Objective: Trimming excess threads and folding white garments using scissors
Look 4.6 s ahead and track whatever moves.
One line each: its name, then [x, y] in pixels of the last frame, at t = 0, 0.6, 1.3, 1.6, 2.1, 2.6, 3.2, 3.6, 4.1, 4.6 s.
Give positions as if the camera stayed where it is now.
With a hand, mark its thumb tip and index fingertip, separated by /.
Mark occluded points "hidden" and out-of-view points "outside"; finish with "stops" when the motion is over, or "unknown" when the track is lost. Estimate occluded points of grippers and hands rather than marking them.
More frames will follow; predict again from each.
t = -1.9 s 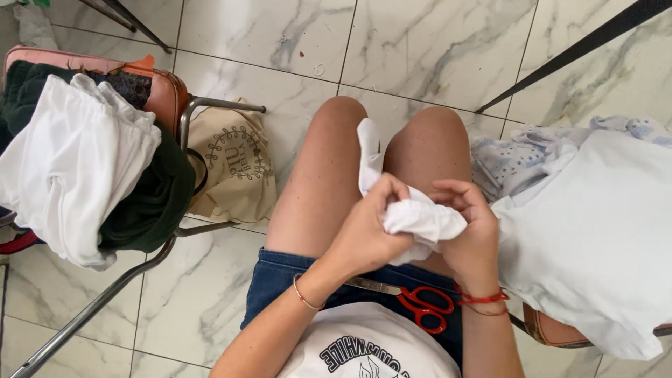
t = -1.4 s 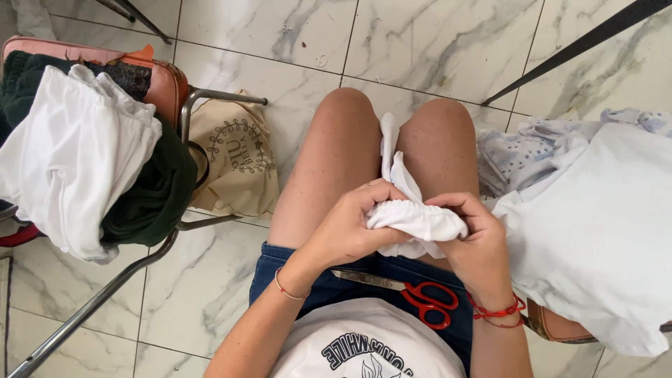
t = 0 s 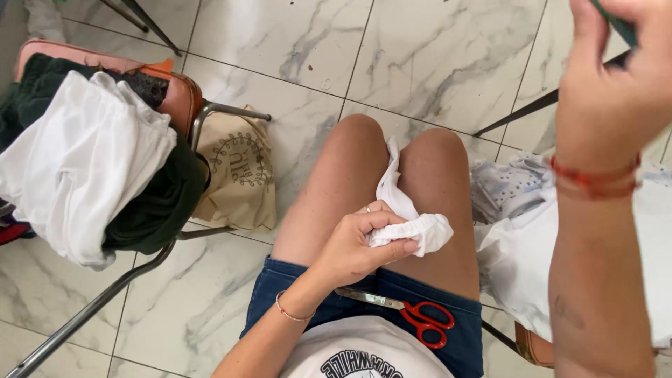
small white baby pants: [410, 223] [426, 221] [420, 224] [414, 238] [413, 232] [416, 244] [418, 243] [417, 239] [419, 238] [422, 246]
green thread snips: hidden [471, 259] [445, 313] [470, 242] [471, 237] [477, 224] [475, 230] [466, 227] [460, 246] [471, 245]
left hand: [416, 248]/[415, 237] [438, 242]/[437, 229] [422, 226]/[413, 232] [413, 227]/[414, 228] [405, 234]/[412, 224] [414, 225]/[412, 224] [413, 232]/[408, 224] [414, 239]/[417, 215] [418, 253]/[406, 230] [405, 240]/[409, 231]

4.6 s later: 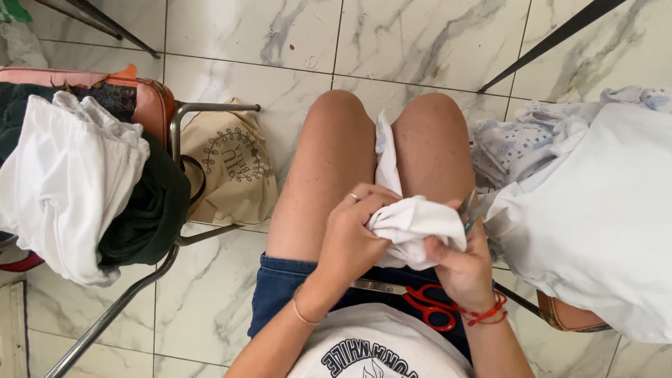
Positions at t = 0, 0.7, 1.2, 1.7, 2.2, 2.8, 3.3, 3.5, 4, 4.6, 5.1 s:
small white baby pants: [414, 223] [404, 226] [401, 227] [400, 218] [402, 217] [405, 218] [404, 220] [406, 219] [397, 211] [396, 203] [403, 203]
green thread snips: [469, 215] [468, 207] [466, 235] [518, 221] [446, 226] [440, 215] [439, 209] [447, 215] [464, 201] [482, 218] [459, 213]
left hand: [395, 219]/[396, 209] [385, 211]/[406, 205] [385, 204]/[417, 211] [410, 217]/[414, 211] [401, 199]/[417, 192] [402, 197]/[416, 197] [409, 203]/[418, 202] [410, 202]/[419, 190] [395, 193]/[405, 205] [410, 233]/[410, 225] [419, 231]/[419, 219]
right hand: [425, 237]/[433, 220] [460, 202]/[458, 188] [438, 213]/[432, 215] [488, 206]/[482, 217] [446, 233]/[435, 227] [441, 225]/[435, 229] [440, 217]/[435, 221] [456, 216]/[443, 222] [444, 198]/[433, 204] [448, 200]/[455, 196] [456, 216]/[456, 210]

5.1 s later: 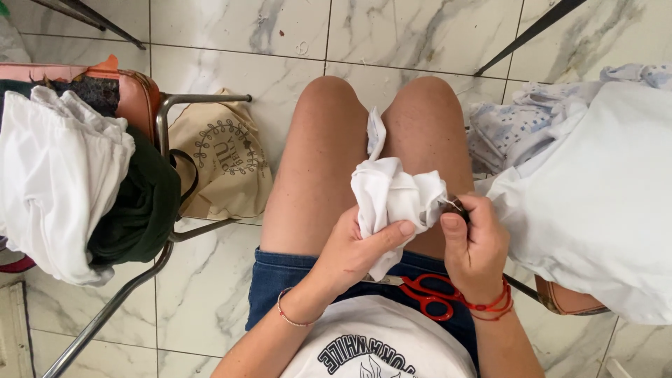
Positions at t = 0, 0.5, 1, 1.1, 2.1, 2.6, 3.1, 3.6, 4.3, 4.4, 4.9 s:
small white baby pants: [395, 200] [397, 202] [390, 210] [388, 208] [400, 221] [417, 190] [453, 189] [454, 192] [424, 199] stops
green thread snips: [454, 208] [455, 199] [457, 197] [452, 201] [502, 198] [453, 207] [578, 197] [528, 203] [495, 180] [509, 189] [480, 164]
left hand: [412, 228]/[412, 216] [412, 230]/[410, 219] [399, 226]/[406, 197] [411, 232]/[407, 207] [382, 200]/[392, 203] [414, 189]/[412, 174] [417, 200]/[393, 152] [443, 167]/[425, 133] [412, 208]/[398, 159] [388, 196]/[391, 156] [412, 220]/[410, 180]
right hand: [450, 212]/[450, 204] [466, 206]/[456, 205] [425, 187]/[440, 207] [405, 203]/[442, 218] [461, 190]/[499, 208] [409, 209]/[458, 213] [489, 180]/[548, 206] [461, 175]/[515, 214] [451, 194]/[485, 194] [445, 214]/[482, 208] [446, 182]/[467, 161]

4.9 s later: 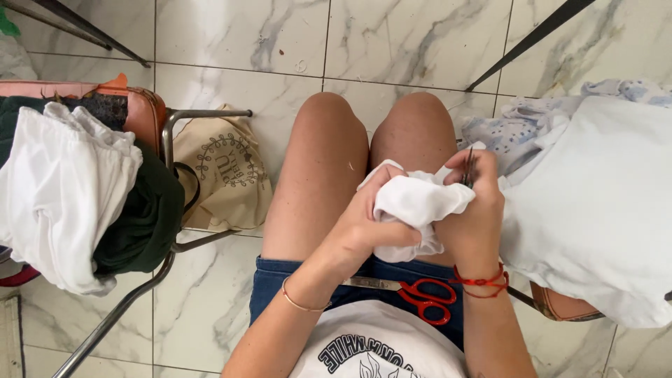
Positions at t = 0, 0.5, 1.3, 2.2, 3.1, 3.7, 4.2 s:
small white baby pants: [418, 206] [415, 198] [413, 212] [406, 218] [378, 232] [372, 204] [371, 203]
green thread snips: [468, 171] [446, 172] [459, 185] [457, 230] [458, 198] [466, 250] [501, 158]
left hand: [406, 222]/[403, 186] [412, 217]/[394, 181] [405, 238]/[391, 221] [389, 212]/[383, 202] [364, 208]/[387, 203] [403, 230]/[393, 213] [381, 202]/[379, 191]
right hand: [437, 188]/[456, 169] [420, 193]/[443, 171] [422, 195]/[435, 181] [401, 245]/[421, 212] [446, 183]/[433, 199] [434, 218]/[429, 223] [481, 144]/[489, 124]

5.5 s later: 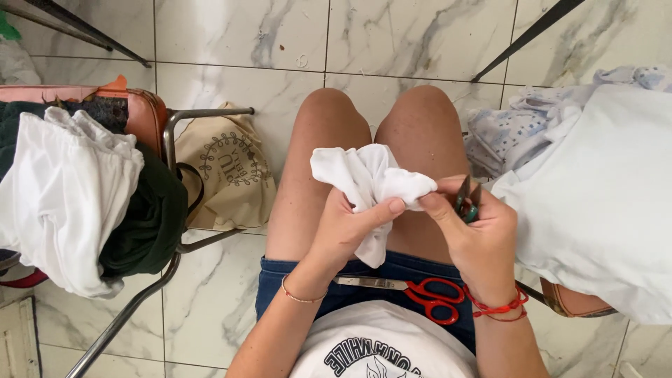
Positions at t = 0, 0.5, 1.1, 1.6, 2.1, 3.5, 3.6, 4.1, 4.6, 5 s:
small white baby pants: [370, 189] [355, 187] [357, 183] [367, 184] [371, 183] [345, 216] [346, 215] [353, 215] [367, 185] [375, 188]
green thread snips: [467, 203] [558, 156] [467, 188] [471, 188] [480, 185] [458, 242] [452, 240] [444, 220] [495, 215] [527, 200]
left hand: [402, 203]/[391, 177] [376, 179]/[368, 184] [369, 169]/[363, 158] [381, 173]/[373, 161] [385, 176]/[377, 161] [377, 164]/[375, 159] [358, 154]/[357, 150] [403, 186]/[400, 177] [409, 206]/[407, 193] [408, 216]/[403, 198]
right hand: [425, 192]/[432, 188] [514, 136]/[517, 148] [427, 171]/[428, 168] [429, 171]/[438, 174] [439, 171]/[449, 162] [454, 252]/[434, 235] [452, 250]/[428, 234] [444, 230]/[433, 252] [449, 218]/[487, 176] [492, 174]/[493, 179]

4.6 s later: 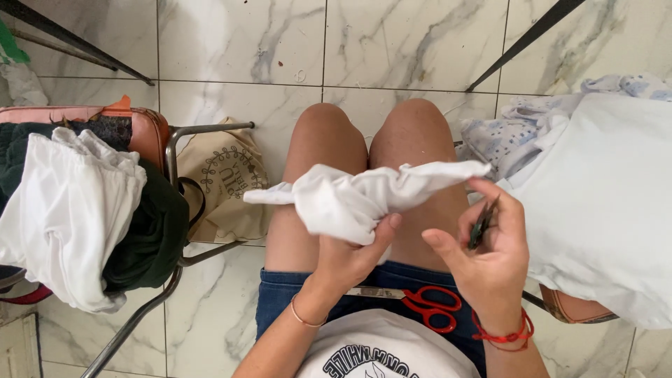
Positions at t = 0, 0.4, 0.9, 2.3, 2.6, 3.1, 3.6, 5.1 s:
small white baby pants: [359, 197] [368, 200] [376, 203] [388, 215] [389, 215] [378, 208] [391, 203] [396, 228]
green thread snips: [482, 224] [513, 209] [494, 200] [481, 230] [500, 223] [472, 227] hidden hidden
left hand: [400, 217]/[398, 204] [400, 226]/[395, 209] [389, 226]/[365, 236] [393, 237]/[384, 227] [392, 234]/[382, 225] [402, 233]/[376, 233] [407, 276]/[423, 246] [381, 197]/[377, 179]
right hand: [438, 227]/[473, 186] [479, 184]/[481, 189] [510, 200]/[481, 202] [487, 231]/[476, 238] [504, 226]/[479, 226] [476, 210]/[453, 215] [399, 242]/[421, 204] [407, 239]/[436, 214]

